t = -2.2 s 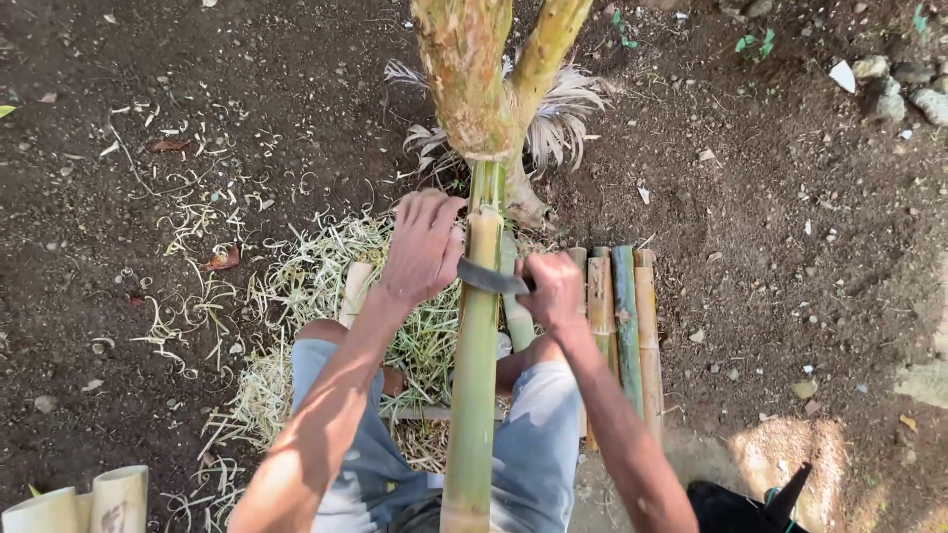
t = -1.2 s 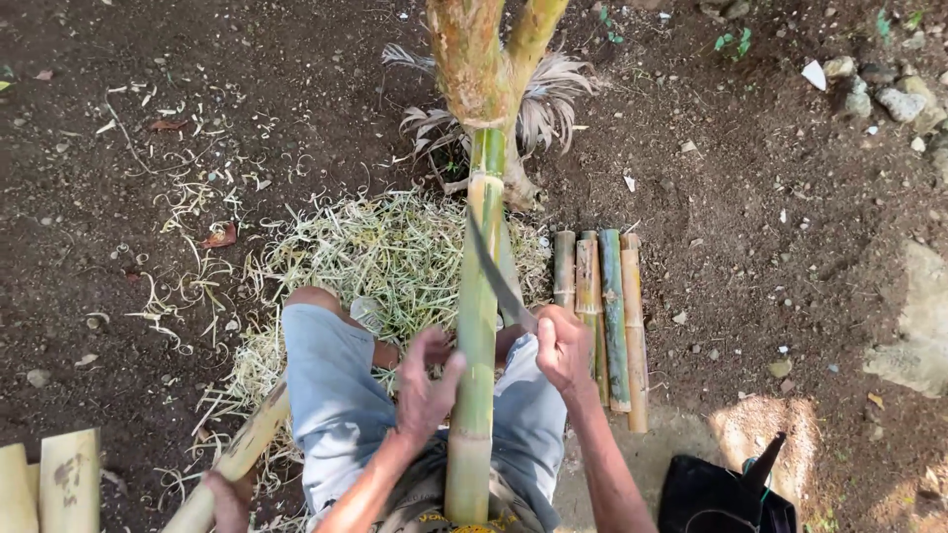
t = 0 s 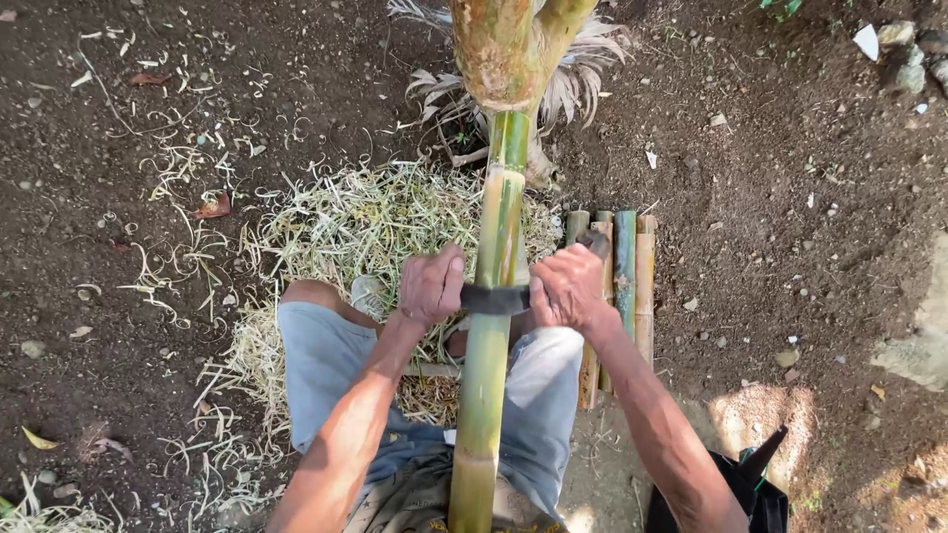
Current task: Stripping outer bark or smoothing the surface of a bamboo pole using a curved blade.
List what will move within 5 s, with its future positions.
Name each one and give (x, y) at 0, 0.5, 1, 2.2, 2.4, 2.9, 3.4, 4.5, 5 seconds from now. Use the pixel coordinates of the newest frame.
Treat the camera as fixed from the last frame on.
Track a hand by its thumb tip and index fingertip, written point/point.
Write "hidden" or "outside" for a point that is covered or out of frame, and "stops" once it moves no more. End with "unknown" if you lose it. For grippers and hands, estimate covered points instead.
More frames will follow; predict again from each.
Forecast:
curved sickle blade: (507, 301) (511, 206) (503, 347) (510, 227) (508, 313) (511, 262) (515, 200) stops
left hand: (458, 260)/(459, 265) (466, 164)/(464, 167) (463, 311)/(455, 314) (470, 185)/(465, 191) (470, 274)/(460, 284) (476, 223)/(469, 217) (481, 155)/(471, 167) (489, 161)/(481, 159) (486, 163)/(478, 159)
right hand: (535, 282)/(540, 282) (537, 188)/(546, 194) (520, 333)/(535, 332) (535, 209)/(543, 227) (531, 297)/(538, 302) (535, 243)/(541, 248) (542, 190)/(541, 203) (547, 192)/(547, 203) (541, 197)/(544, 199)

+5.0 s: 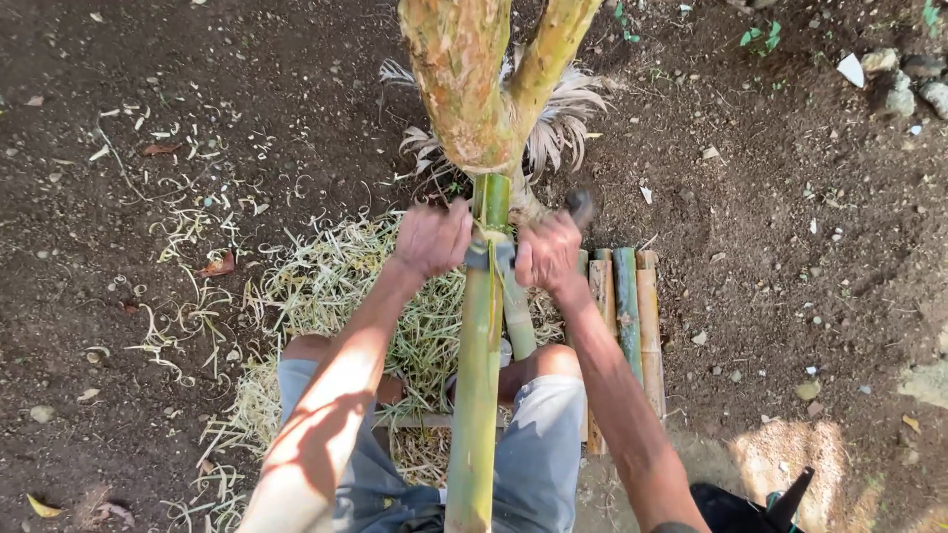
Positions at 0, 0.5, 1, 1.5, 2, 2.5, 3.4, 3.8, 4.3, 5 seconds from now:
curved sickle blade: (499, 256) (499, 248) (491, 284) (497, 261) (503, 274) (504, 181) (507, 192) (513, 186) (500, 197) (501, 178)
left hand: (468, 217)/(460, 213) (469, 213)/(457, 214) (450, 243)/(448, 244) (452, 221)/(454, 216) (458, 279)/(452, 270) (461, 182)/(455, 177) (471, 192)/(465, 194) (468, 190)/(456, 187) (454, 195)/(445, 196) (460, 177)/(443, 176)
right hand: (523, 248)/(527, 249) (523, 237)/(531, 244) (510, 267)/(517, 266) (514, 241)/(522, 247) (529, 283)/(535, 288) (527, 203)/(536, 177) (531, 217)/(533, 196) (536, 214)/(551, 190) (534, 230)/(542, 210) (534, 215)/(540, 200)

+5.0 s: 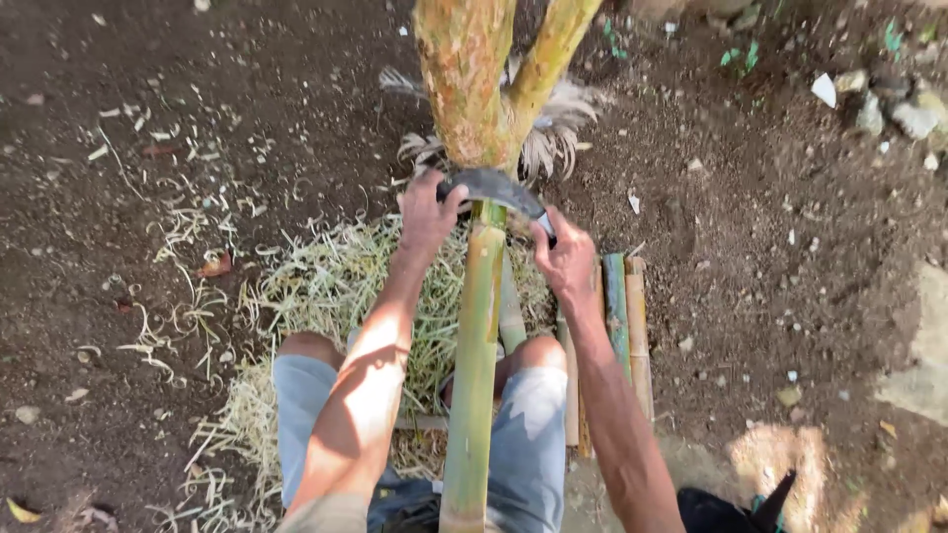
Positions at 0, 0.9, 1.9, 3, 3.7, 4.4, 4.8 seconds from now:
curved sickle blade: (505, 190) (507, 196) (510, 238) (515, 214) (509, 343) (506, 212) (506, 201)
left hand: (465, 188)/(448, 187) (467, 192)/(449, 191) (463, 232)/(450, 230) (472, 198)/(454, 192) (464, 347)/(441, 338) (460, 219)/(446, 228) (461, 202)/(450, 201)
right hand: (537, 226)/(544, 212) (535, 229)/(545, 215) (537, 268)/(546, 256) (537, 248)/(544, 243) (538, 374)/(548, 358) (537, 236)/(551, 229) (537, 233)/(551, 230)

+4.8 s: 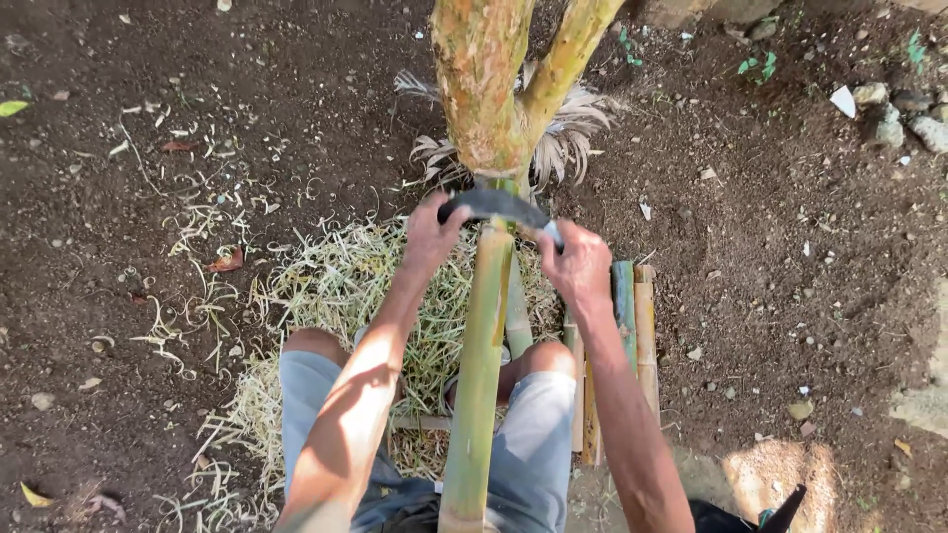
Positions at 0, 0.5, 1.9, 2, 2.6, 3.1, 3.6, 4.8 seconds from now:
curved sickle blade: (511, 206) (514, 229) (566, 347) (559, 349) (525, 258) (527, 192) (524, 206) (530, 208)
long green bamboo pole: (478, 367) (478, 367) (480, 387) (482, 390) (481, 376) stops
left hand: (467, 207)/(456, 205) (461, 234)/(457, 236) (472, 444)/(474, 414) (471, 447)/(477, 417) (463, 282)/(453, 260) (478, 190)/(466, 182) (478, 207)/(468, 204) (483, 194)/(476, 196)
right hand: (541, 238)/(554, 235) (542, 254)/(551, 253) (572, 413)/(559, 429) (567, 412)/(557, 432) (555, 297)/(563, 295) (555, 221)/(568, 213) (556, 235)/(565, 232) (552, 245)/(559, 250)

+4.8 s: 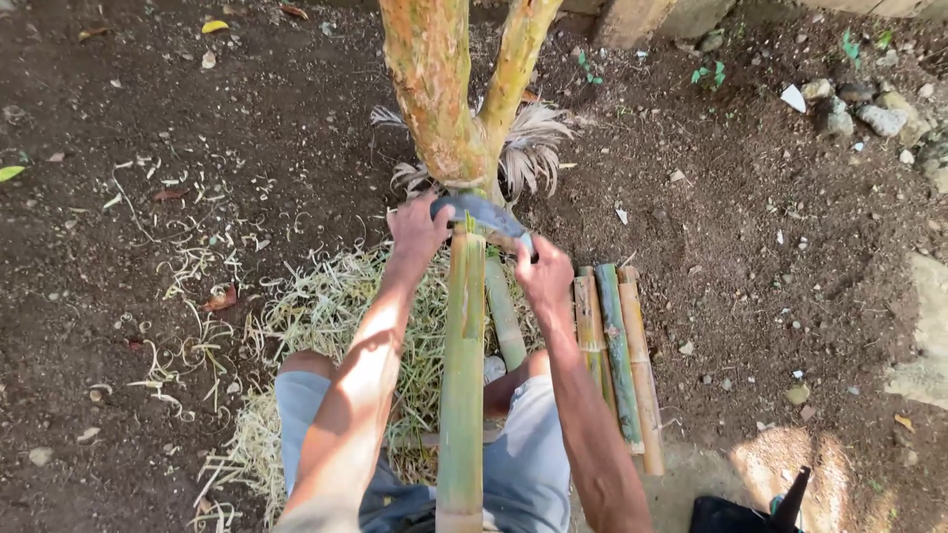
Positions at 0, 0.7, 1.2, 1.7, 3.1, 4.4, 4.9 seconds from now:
curved sickle blade: (495, 216) (500, 283) (495, 323) (490, 257) (475, 364) (481, 360) (477, 282)
left hand: (450, 208)/(444, 211) (461, 278)/(450, 276) (442, 328)/(439, 311) (431, 262)/(433, 263) (434, 336)/(437, 322) (440, 332)/(440, 313) (444, 247)/(444, 239)
right hand: (519, 249)/(527, 253) (529, 316)/(542, 308) (531, 351)/(540, 342) (519, 284)/(533, 277) (493, 348)/(502, 351) (499, 337)/(509, 346) (497, 262)/(502, 269)

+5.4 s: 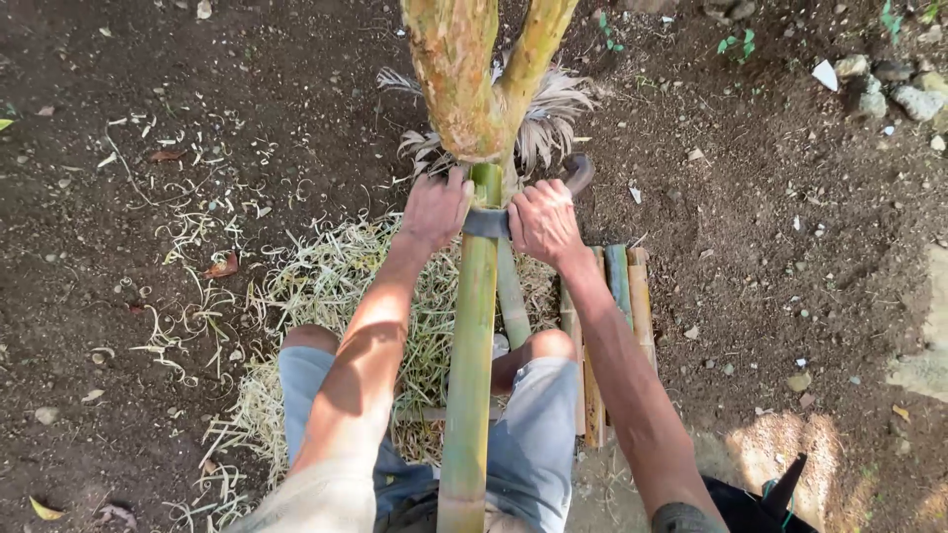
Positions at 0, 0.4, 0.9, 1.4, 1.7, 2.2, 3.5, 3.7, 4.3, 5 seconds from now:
curved sickle blade: (496, 224) (497, 332) (503, 283) (500, 336) (497, 324) (503, 290) (489, 237) (488, 241) (484, 316) (493, 282)
left hand: (468, 185)/(460, 183) (465, 290)/(461, 281) (468, 238)/(463, 241) (472, 286)/(469, 274) (471, 270)/(462, 269) (486, 242)/(479, 232) (500, 382)/(446, 327) (496, 385)/(469, 352) (455, 313)/(450, 297) (457, 242)/(462, 236)
right hand: (513, 209)/(521, 215) (514, 315)/(520, 323) (525, 265)/(528, 274) (519, 323)/(522, 328) (519, 304)/(519, 311) (527, 278)/(526, 283) (521, 252)/(521, 265) (521, 247)/(521, 263) (511, 300)/(522, 316) (515, 265)/(522, 275)

